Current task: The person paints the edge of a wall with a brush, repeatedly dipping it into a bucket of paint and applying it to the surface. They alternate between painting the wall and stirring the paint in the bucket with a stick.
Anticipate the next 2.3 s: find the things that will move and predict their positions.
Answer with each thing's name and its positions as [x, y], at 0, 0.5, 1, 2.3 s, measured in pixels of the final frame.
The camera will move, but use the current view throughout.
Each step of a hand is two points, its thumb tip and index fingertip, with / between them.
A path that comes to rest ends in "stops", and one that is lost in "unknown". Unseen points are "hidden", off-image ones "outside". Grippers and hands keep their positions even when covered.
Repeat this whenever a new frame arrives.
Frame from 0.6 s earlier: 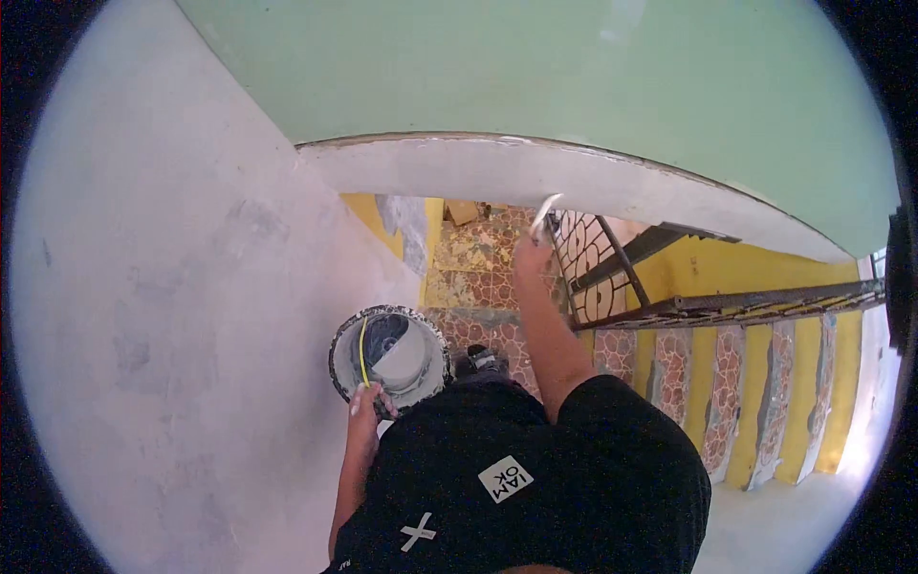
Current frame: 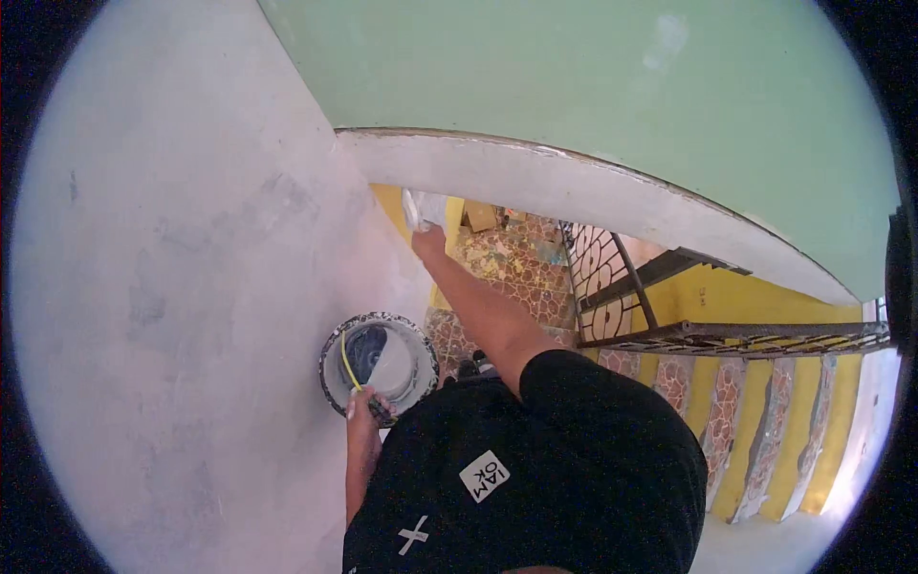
paint bucket with yellow handle: [379, 367] [370, 383] [343, 401] [362, 382]
white paint brush: [413, 212] [531, 226] [638, 290] [497, 202]
left hand: [366, 388]/[372, 391] [358, 403]/[361, 407] [316, 422]/[325, 428] [354, 395]/[360, 398]
right hand: [417, 226]/[426, 220] [532, 249]/[537, 240] [617, 304]/[628, 294] [503, 239]/[528, 215]

